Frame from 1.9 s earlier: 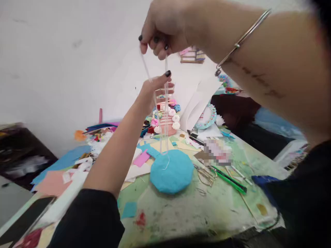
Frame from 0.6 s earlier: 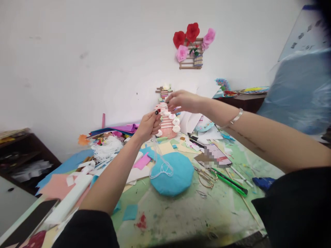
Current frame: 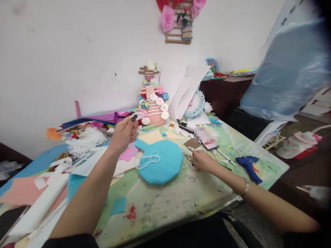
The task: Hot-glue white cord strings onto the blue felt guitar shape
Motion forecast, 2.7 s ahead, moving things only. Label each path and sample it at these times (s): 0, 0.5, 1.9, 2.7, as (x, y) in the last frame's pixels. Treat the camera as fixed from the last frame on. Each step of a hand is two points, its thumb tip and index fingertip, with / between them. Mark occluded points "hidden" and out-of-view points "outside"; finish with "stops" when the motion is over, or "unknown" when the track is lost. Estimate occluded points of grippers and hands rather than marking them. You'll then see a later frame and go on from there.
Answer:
bunch of white cord strands: (148, 159) (148, 158) (156, 156) (142, 153)
gold-handled scissors: (191, 161) (197, 151) (170, 145) (176, 134)
left hand: (138, 117)/(134, 127) (144, 130)/(140, 140) (157, 145)/(156, 154) (112, 89)/(119, 107)
right hand: (194, 162)/(193, 159) (196, 153)/(195, 148) (176, 141)/(165, 152) (176, 128)/(173, 133)

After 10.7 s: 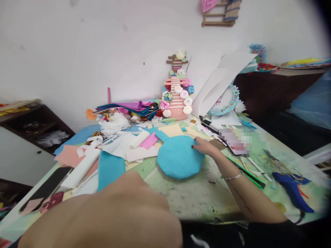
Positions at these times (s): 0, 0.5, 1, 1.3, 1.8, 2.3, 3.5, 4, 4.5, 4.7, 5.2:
bunch of white cord strands: hidden (178, 166) (216, 151) (213, 155) (213, 159) (229, 173) (228, 165) stops
single white cord: hidden hidden hidden hidden hidden hidden (236, 144) (209, 153) (181, 151) (181, 151) (180, 149)
right hand: (192, 144)/(193, 142) (197, 160)/(183, 143) (237, 174)/(231, 180) (237, 179)/(230, 181) (247, 190)/(238, 185) (244, 183)/(237, 179) (285, 170)/(282, 171) (254, 189)/(246, 191) (202, 173)/(200, 175) (201, 170)/(199, 170) (195, 165)/(196, 167)

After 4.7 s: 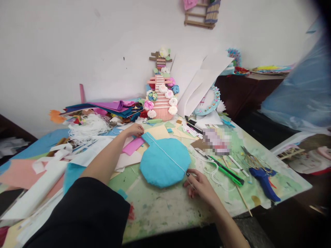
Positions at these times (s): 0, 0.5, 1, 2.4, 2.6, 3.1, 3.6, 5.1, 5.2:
blue felt guitar shape: (164, 161) (165, 161) (178, 177) (188, 205) (187, 206) (182, 227) (169, 225) (163, 133) (161, 138)
single white cord: (167, 154) (165, 152) (179, 165) (192, 190) (191, 191) (197, 215) (185, 208) (174, 194) (175, 199)
left hand: (145, 134)/(144, 132) (147, 134)/(148, 132) (156, 128)/(156, 128) (167, 147)/(168, 145) (168, 145)/(168, 143) (181, 159)/(185, 158) (180, 166)/(181, 163) (176, 143)/(173, 147) (177, 152)/(175, 155)
right hand: (187, 174)/(185, 173) (180, 170)/(182, 171) (201, 198)/(200, 196) (213, 232)/(209, 238) (219, 235)/(214, 231) (196, 194)/(190, 180) (180, 191)/(174, 191) (174, 140)/(167, 145) (174, 147)/(169, 153)

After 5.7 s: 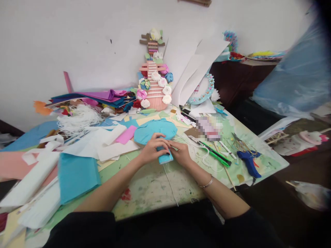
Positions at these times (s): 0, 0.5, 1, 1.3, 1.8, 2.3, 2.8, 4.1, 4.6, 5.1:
single white cord: (170, 183) (170, 183) (170, 183) (170, 184) (171, 184) (170, 183) (169, 183) (170, 181) (169, 181) (167, 162)
blue hot glue gun: (248, 162) (248, 162) (248, 162) (248, 162) (249, 158) (261, 165) hidden (192, 170) (188, 170) (184, 171)
left hand: (171, 151)/(168, 153) (166, 154)/(161, 155) (166, 153)/(154, 153) (167, 154)/(161, 148) (168, 155)/(164, 152) (167, 154)/(163, 153) (166, 153)/(162, 154) (163, 152)/(159, 153) (160, 153)/(158, 154) (154, 160)/(156, 160)
right hand: (169, 148)/(163, 146) (168, 150)/(161, 149) (168, 150)/(161, 148) (168, 152)/(161, 148) (245, 156)/(258, 157) (258, 168)/(267, 169) unknown

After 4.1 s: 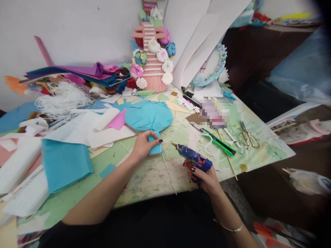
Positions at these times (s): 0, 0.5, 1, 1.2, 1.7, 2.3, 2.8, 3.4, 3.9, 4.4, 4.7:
single white cord: (169, 172) (168, 172) (165, 151) stops
blue hot glue gun: (194, 160) (189, 161) (184, 161) (182, 161) (174, 167) (171, 173) (169, 172) (170, 172) (171, 176) stops
left hand: (162, 140)/(157, 141) (158, 141)/(156, 142) (151, 149)/(154, 149) (154, 154)/(158, 154) (171, 187)/(179, 184) (162, 186)/(173, 179) (161, 184)/(169, 177) (162, 185)/(169, 178) (163, 191)/(169, 183) (163, 188)/(169, 182) (162, 187)/(169, 181)
right hand: (192, 167)/(188, 161) (186, 166)/(183, 165) (180, 165)/(183, 168) (180, 168)/(182, 165) (174, 177)/(176, 170) (172, 181)/(172, 181) (170, 181)/(170, 180) (171, 182)/(170, 181) (171, 187)/(171, 186) (171, 184)/(172, 186) (171, 184)/(173, 186)

